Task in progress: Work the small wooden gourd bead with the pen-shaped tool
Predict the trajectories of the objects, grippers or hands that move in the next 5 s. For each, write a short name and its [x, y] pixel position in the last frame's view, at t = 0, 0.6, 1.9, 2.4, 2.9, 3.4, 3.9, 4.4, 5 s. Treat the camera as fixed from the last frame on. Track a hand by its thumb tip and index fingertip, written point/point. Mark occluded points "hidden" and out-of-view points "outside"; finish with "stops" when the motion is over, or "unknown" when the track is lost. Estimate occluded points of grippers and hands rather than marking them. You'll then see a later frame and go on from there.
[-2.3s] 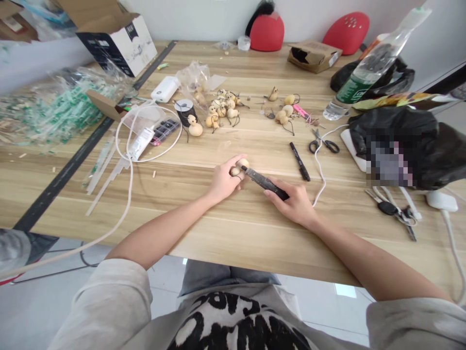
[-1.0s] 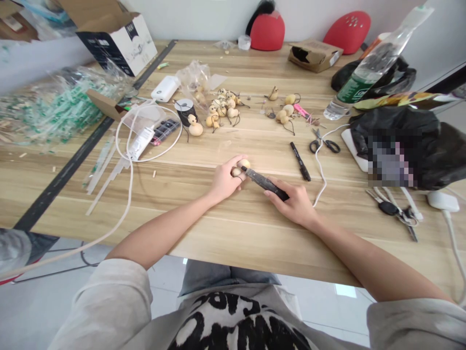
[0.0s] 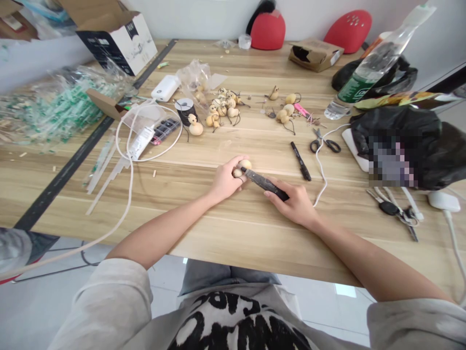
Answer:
small tan gourd with dark cord: [242, 168] [244, 168] [245, 168] [245, 168] [245, 169] [244, 169] [242, 170] [228, 160] [247, 178]
left hand: [246, 178]/[249, 159] [249, 180]/[249, 159] [251, 181]/[250, 160] [252, 181]/[249, 160] [252, 181]/[247, 161] [248, 178]/[247, 161] [247, 177]/[247, 163] [239, 165]/[230, 153] [257, 185]/[254, 177]

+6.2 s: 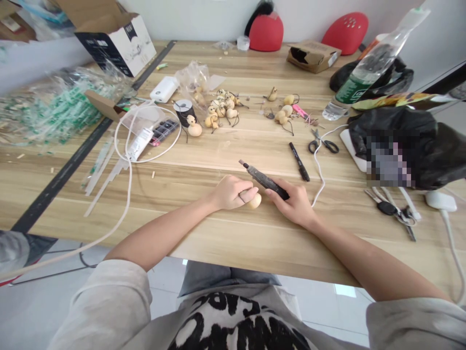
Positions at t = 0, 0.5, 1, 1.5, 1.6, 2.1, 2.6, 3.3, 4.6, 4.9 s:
small tan gourd with dark cord: [253, 199] [253, 199] [254, 199] [253, 200] [255, 200] [254, 200] [253, 200] [243, 173] stops
left hand: [256, 190]/[242, 199] [253, 191]/[242, 199] [256, 192]/[244, 198] [256, 191]/[244, 199] [256, 191]/[243, 199] [257, 191]/[245, 198] [257, 191]/[245, 198] [241, 161]/[238, 171] [241, 162]/[241, 163] [243, 163]/[242, 165]

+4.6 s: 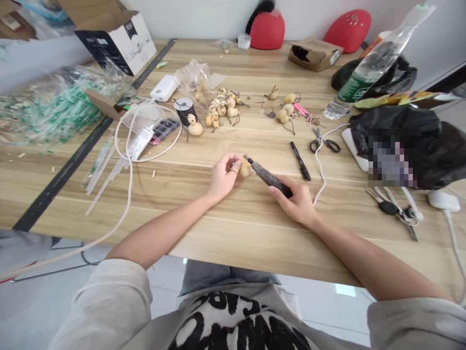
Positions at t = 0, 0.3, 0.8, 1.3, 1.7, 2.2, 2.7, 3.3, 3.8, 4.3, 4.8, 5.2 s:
small tan gourd with dark cord: [244, 169] [244, 172] [243, 178] [246, 173] [244, 170] [248, 178] [250, 182] stops
left hand: [242, 161]/[242, 163] [244, 162]/[243, 164] [245, 165]/[245, 170] [247, 163]/[245, 169] [246, 163]/[244, 166] [250, 172]/[247, 174] [251, 175]/[251, 177] [251, 177]/[250, 179] [251, 178]/[249, 180] [250, 178]/[245, 182] stops

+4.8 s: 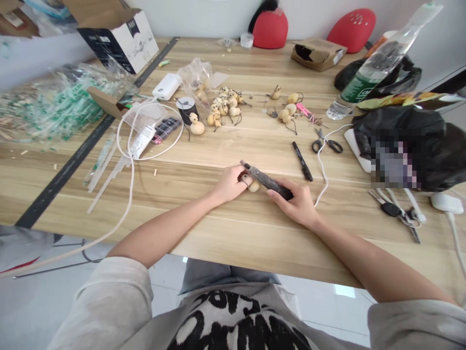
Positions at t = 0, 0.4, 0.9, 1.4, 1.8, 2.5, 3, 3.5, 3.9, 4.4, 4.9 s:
left hand: [251, 178]/[247, 182] [251, 178]/[247, 182] [252, 178]/[247, 186] [253, 179]/[249, 188] stops

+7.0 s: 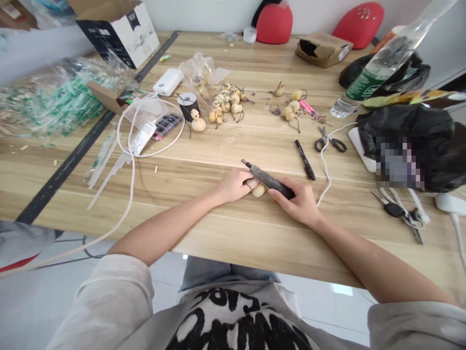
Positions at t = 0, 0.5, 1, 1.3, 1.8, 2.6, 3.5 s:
small tan gourd with dark cord: [257, 189] [257, 189] [256, 189] [257, 189] [257, 189] [257, 189] [249, 175]
left hand: [259, 181]/[254, 189] [259, 181]/[253, 191] [259, 181]/[256, 189] [259, 181]/[256, 189] [259, 181]/[256, 187] [259, 181]/[257, 187] [258, 175]/[252, 175]

